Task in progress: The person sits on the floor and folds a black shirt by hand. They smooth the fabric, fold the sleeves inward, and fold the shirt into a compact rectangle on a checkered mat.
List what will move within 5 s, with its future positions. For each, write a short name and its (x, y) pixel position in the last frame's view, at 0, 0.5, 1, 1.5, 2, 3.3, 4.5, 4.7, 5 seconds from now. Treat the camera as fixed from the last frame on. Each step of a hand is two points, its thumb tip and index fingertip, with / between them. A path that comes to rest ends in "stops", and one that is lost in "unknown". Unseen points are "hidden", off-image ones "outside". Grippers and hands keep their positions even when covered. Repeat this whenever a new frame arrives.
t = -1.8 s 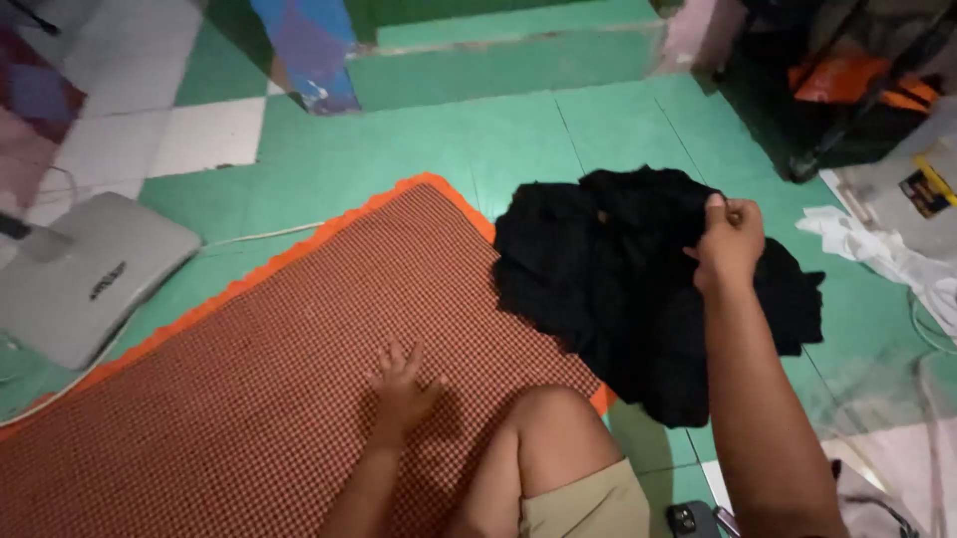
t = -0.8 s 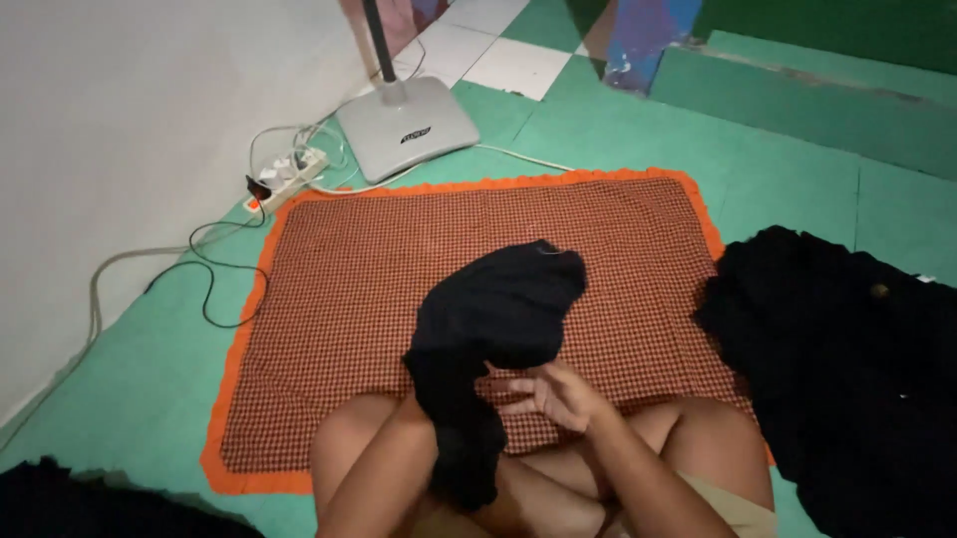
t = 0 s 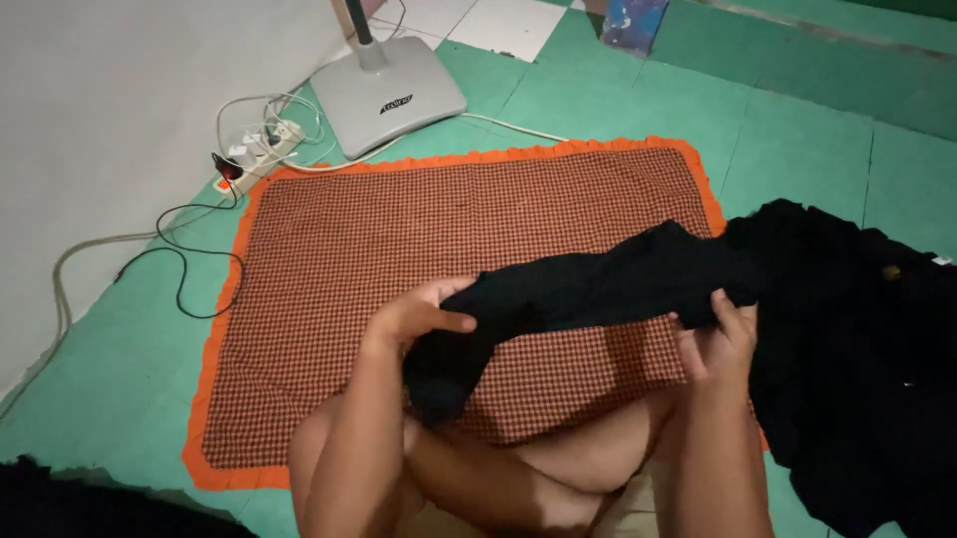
black shirt: (576, 293) (546, 316) (549, 319) (553, 324) (537, 337) (550, 333) (549, 331) (554, 334) (559, 328)
left hand: (479, 326)/(494, 288) (506, 306)/(512, 300) (524, 341)/(520, 325) (498, 329)/(511, 320) (468, 309)/(471, 303) (498, 321)/(494, 296) (478, 323)/(483, 306) (502, 332)/(495, 316) (561, 360)/(538, 332)
right hand: (717, 283)/(730, 273) (569, 335)/(574, 299) (581, 319)/(573, 308) (601, 346)/(603, 332) (581, 337)/(587, 325) (608, 301)/(614, 290) (623, 338)/(622, 324) (617, 331)/(614, 314) (583, 337)/(599, 329)

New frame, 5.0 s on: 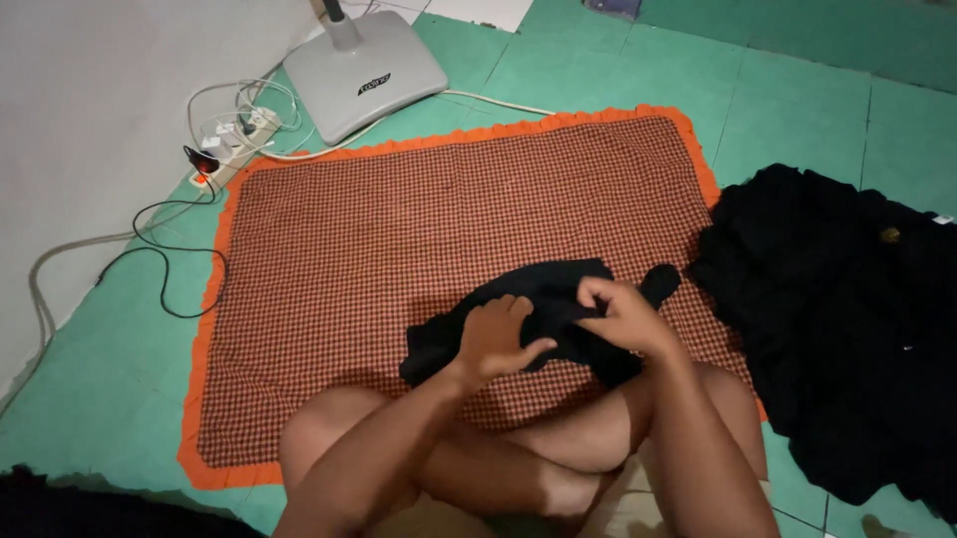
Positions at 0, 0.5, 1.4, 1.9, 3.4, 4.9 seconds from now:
black shirt: (547, 311) (548, 316) (541, 314) (543, 318) (516, 323) (620, 187)
left hand: (552, 344)/(528, 316) (497, 303)/(502, 294) (492, 290)/(490, 299) (489, 292)/(481, 304) (424, 275)/(428, 268) (494, 143)/(504, 98)
right hand: (573, 319)/(588, 310) (603, 310)/(606, 294) (590, 302)/(586, 294) (605, 282)/(603, 293) (568, 342)/(576, 307) (708, 218)/(723, 188)

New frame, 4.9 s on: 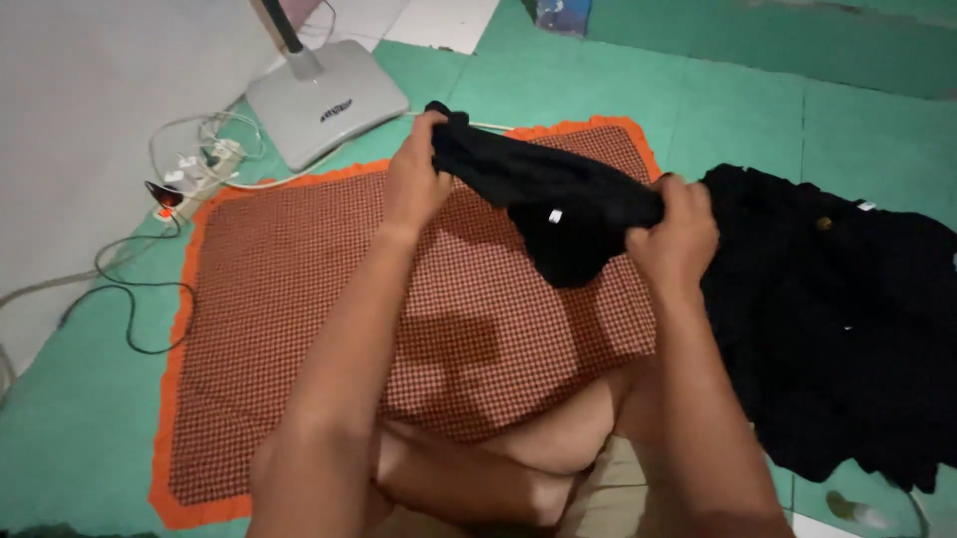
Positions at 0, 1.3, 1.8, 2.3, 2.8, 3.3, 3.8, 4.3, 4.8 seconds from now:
black shirt: (561, 197) (522, 265) (524, 264) (526, 262) (539, 262) (532, 277) (529, 275) stops
left hand: (439, 162)/(444, 119) (508, 336)/(503, 311) (485, 311)/(489, 302) (493, 309)/(492, 303) (485, 282)/(473, 276) (448, 312)/(448, 305) (464, 310)/(466, 308) (490, 339)/(489, 315) (495, 312)/(488, 307)
right hand: (646, 221)/(655, 193) (560, 325)/(566, 323) (566, 330)/(569, 319) (575, 327)/(579, 311) (577, 320)/(591, 309) (553, 333)/(555, 317) (555, 310)/(553, 309) (560, 296)/(558, 295) (564, 296)/(563, 289)

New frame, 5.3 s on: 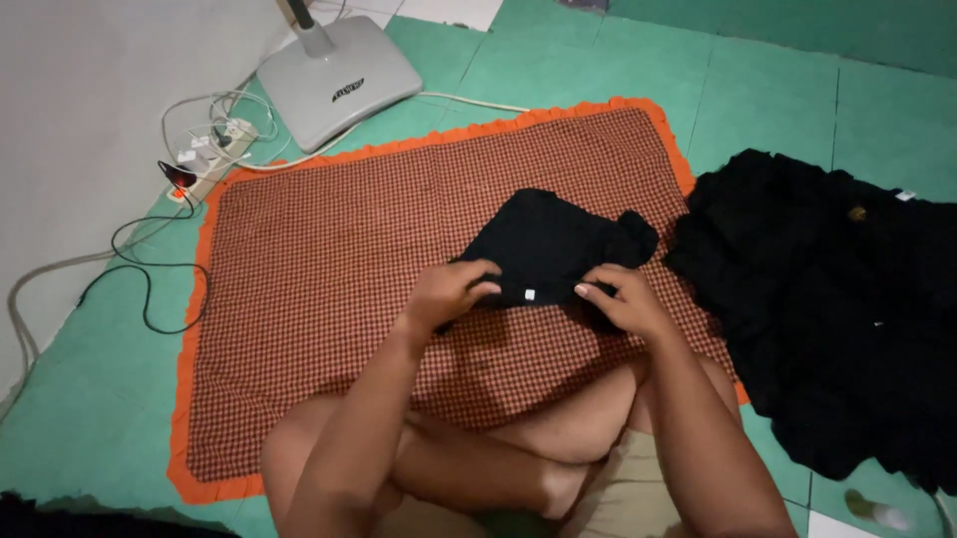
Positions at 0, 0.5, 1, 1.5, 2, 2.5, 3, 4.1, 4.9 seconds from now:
black shirt: (547, 253) (549, 255) (547, 258) (543, 254) (539, 265) (539, 281) (544, 277) (536, 281) (530, 278)
left hand: (501, 287)/(499, 271) (500, 288)/(491, 285) (439, 265)/(435, 259) (453, 292)/(446, 280) (424, 260)/(436, 253) (484, 279)/(489, 280) (451, 332)/(443, 326) (442, 304)/(428, 295) (395, 258)/(398, 249)
right hand: (579, 289)/(579, 287) (584, 293)/(591, 284) (594, 308)/(603, 296) (640, 251)/(653, 254) (654, 242)/(664, 248) (574, 297)/(586, 267) (520, 313)/(526, 307) (550, 291)/(554, 279) (550, 276)/(551, 268)

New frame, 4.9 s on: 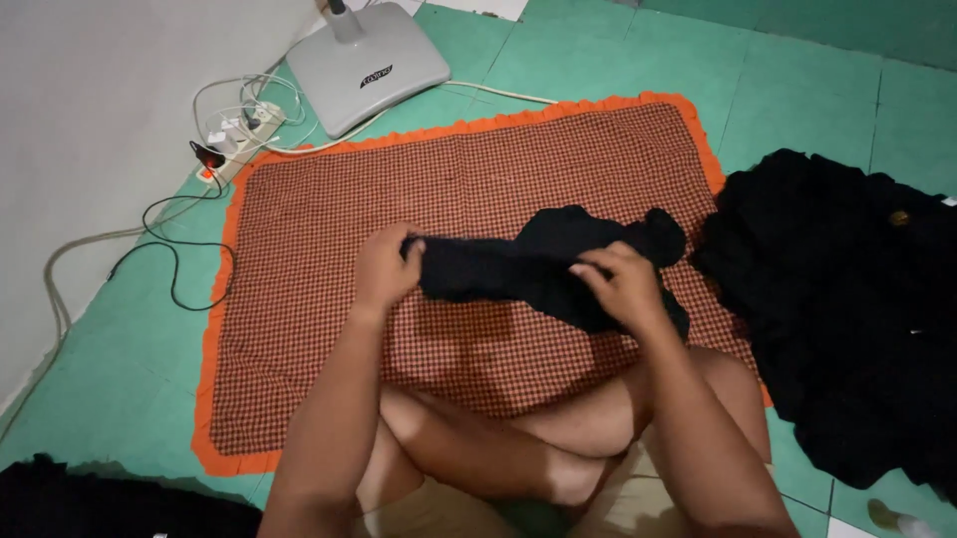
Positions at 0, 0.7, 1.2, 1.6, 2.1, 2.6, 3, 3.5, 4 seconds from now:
left hand: (422, 243)/(425, 234) (480, 274)/(481, 263) (472, 299)/(483, 286) (538, 321)/(541, 288) (506, 276)/(515, 272) (518, 288)/(517, 284) (505, 283)/(505, 277) (496, 305)/(491, 296) (506, 290)/(501, 292)
right hand: (577, 267)/(579, 260) (579, 323)/(585, 302) (582, 293)/(581, 285) (552, 301)/(548, 300) (588, 307)/(583, 289) (603, 288)/(609, 278) (587, 314)/(587, 284) (567, 307)/(570, 301) (633, 259)/(634, 255)

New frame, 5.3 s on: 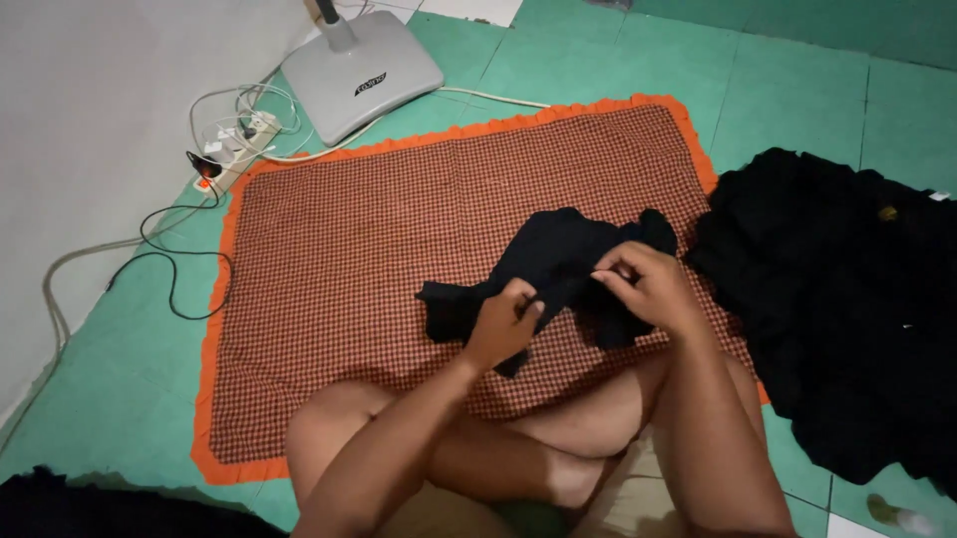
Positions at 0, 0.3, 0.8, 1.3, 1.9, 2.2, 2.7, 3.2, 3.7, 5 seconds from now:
left hand: (540, 305)/(534, 297) (521, 299)/(512, 294) (521, 276)/(520, 269) (541, 302)/(544, 299) (501, 278)/(501, 270) (478, 273)/(479, 258) (499, 273)/(505, 274) (525, 307)/(523, 284) (540, 295)/(543, 277) (516, 271)/(520, 267)
right hand: (598, 276)/(598, 268) (619, 290)/(620, 281) (653, 270)/(655, 269) (532, 312)/(530, 299) (615, 256)/(619, 252) (614, 265)/(621, 263) (577, 287)/(581, 259) (558, 288)/(536, 276) (563, 288)/(551, 284) (587, 275)/(565, 269)

